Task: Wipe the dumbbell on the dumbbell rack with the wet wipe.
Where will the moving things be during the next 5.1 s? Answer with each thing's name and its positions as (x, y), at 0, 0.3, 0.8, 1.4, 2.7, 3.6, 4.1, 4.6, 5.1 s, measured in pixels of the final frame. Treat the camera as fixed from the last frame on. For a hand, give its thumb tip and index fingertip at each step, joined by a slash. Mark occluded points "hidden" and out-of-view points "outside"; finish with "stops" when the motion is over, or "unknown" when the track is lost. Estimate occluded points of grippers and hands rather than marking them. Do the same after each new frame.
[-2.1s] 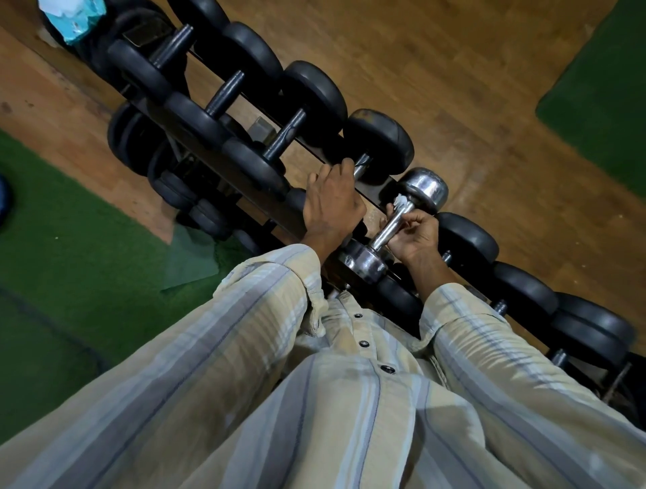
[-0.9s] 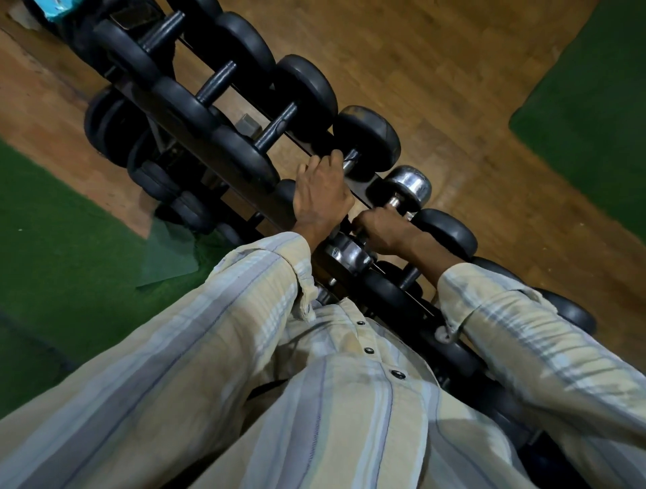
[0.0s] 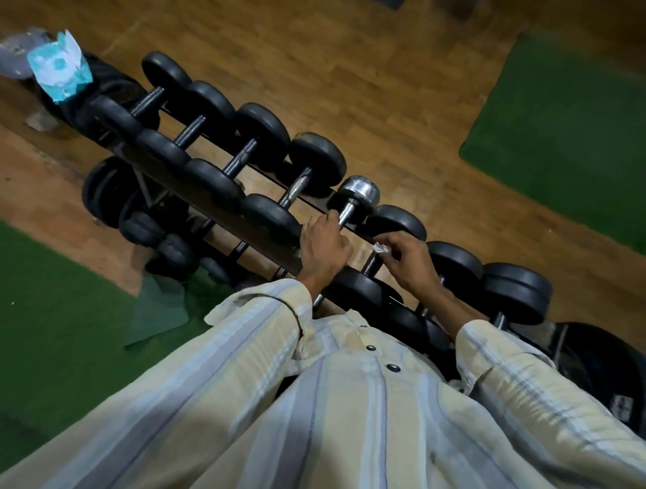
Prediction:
white wet wipe: (381, 248) (381, 241) (371, 259) (379, 246) (392, 242) (381, 265) (363, 251) (370, 258) (379, 266)
left hand: (338, 237)/(337, 224) (343, 256)/(337, 245) (342, 260)/(332, 254) (345, 262)/(329, 248) stops
right hand: (379, 248)/(377, 240) (387, 249)/(382, 242) (388, 268)/(375, 267) (395, 278)/(377, 249) (390, 250)/(391, 248) (377, 271)/(381, 268) (367, 249)/(371, 249) (380, 248)/(370, 250) (381, 267)/(377, 265)

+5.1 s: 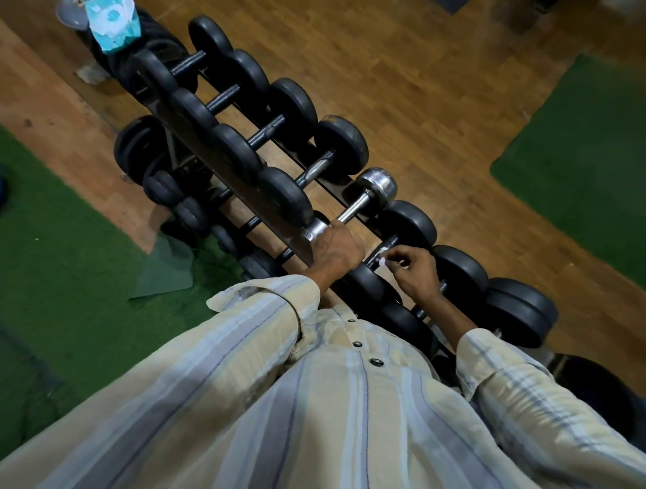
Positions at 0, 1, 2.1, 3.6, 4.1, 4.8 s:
white wet wipe: (383, 259) (382, 273) (411, 262) (440, 297) (426, 298) (427, 305)
left hand: (353, 245)/(337, 230) (355, 246)/(342, 231) (398, 258)/(393, 247) (430, 288)/(430, 280) (404, 304)/(409, 297) (407, 304)/(406, 297)
right hand: (385, 261)/(381, 258) (373, 272)/(374, 267) (414, 272)/(410, 256) (442, 294)/(438, 286) (446, 302)/(430, 291) (452, 338)/(418, 309)

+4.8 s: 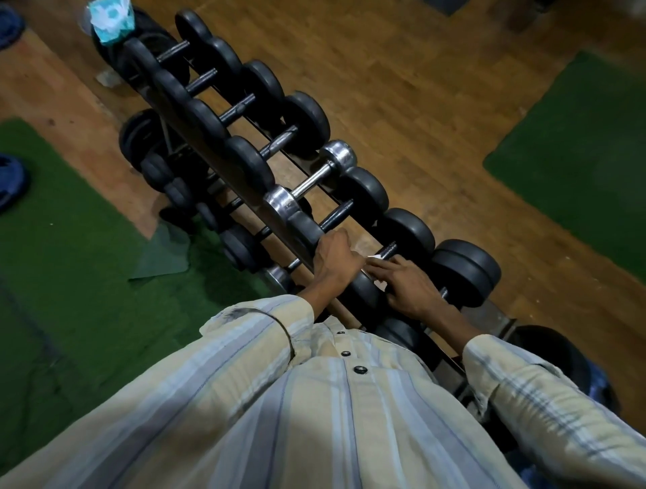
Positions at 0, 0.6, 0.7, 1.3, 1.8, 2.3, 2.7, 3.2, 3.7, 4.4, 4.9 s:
white wet wipe: (371, 259) (401, 250) (387, 258) (383, 281) (368, 269) (379, 243) (371, 255) (384, 252) (382, 281) (420, 303) (419, 308)
left hand: (348, 255)/(348, 249) (347, 257)/(348, 252) (348, 256)/(348, 251) (348, 256)/(351, 249) (344, 256)/(349, 249) (343, 257)/(347, 245) (347, 256)/(347, 243) (346, 257)/(348, 243) (350, 259)/(348, 243) (390, 281)/(391, 264) (388, 282)/(389, 269)
right hand: (393, 290)/(364, 264) (384, 263)/(386, 258) (386, 261)/(387, 253) (378, 281)/(377, 276) (387, 303)/(364, 278) (383, 253)/(382, 248) (399, 283)/(378, 251) (393, 263)/(398, 256) (377, 271)/(376, 281) (433, 327)/(414, 312) (453, 343)/(415, 313)

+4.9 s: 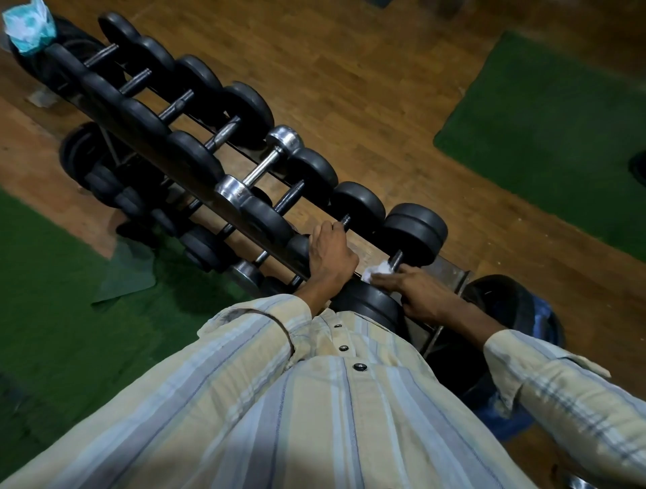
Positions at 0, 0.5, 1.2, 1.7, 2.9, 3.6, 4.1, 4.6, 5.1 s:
white wet wipe: (376, 271) (378, 277) (384, 262) (393, 289) (387, 261) (407, 265) (377, 277) (370, 267) (363, 257)
left hand: (343, 251)/(342, 238) (344, 249)/(341, 237) (344, 249)/(341, 236) (343, 248)/(340, 235) (340, 249)/(339, 236) (342, 249)/(339, 238) (342, 251)/(341, 237) (345, 255)/(345, 242) (323, 257)/(326, 248)
right hand: (411, 298)/(373, 277) (413, 308)/(380, 286) (399, 281)/(404, 271) (398, 297)/(401, 296) (398, 293)/(372, 281) (403, 287)/(397, 267) (395, 287)/(406, 285) (391, 285)/(399, 284) (371, 257)/(370, 262)

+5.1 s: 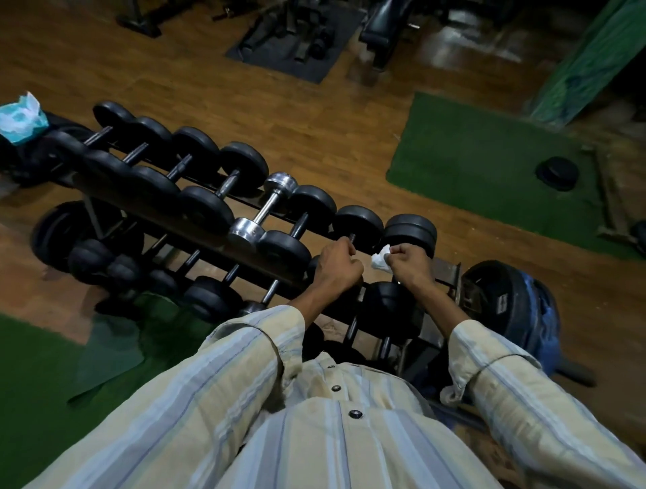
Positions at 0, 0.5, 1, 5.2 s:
white wet wipe: (382, 259) (361, 305) (378, 367) hidden
left hand: (352, 263)/(352, 256) (348, 309)/(344, 310) (343, 357)/(346, 353) (360, 324)/(362, 321)
right hand: (389, 257)/(388, 262) (368, 297)/(368, 297) (387, 366)/(384, 364) (387, 353)/(384, 357)

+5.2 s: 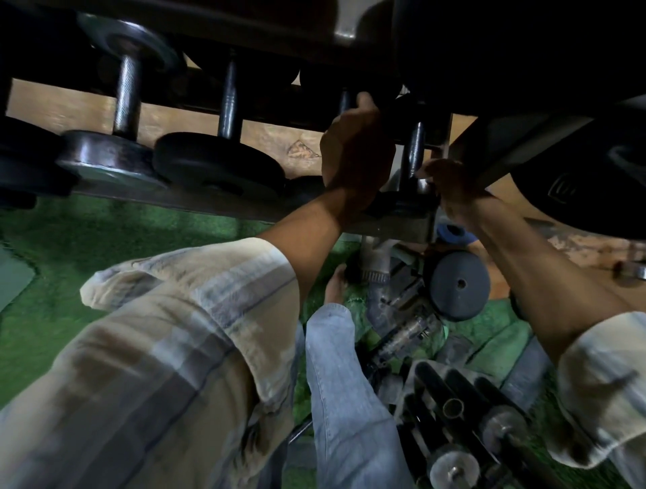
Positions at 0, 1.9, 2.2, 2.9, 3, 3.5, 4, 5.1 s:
white wet wipe: hidden hidden (429, 144) (418, 155) (403, 142) (335, 112) (340, 138) hidden

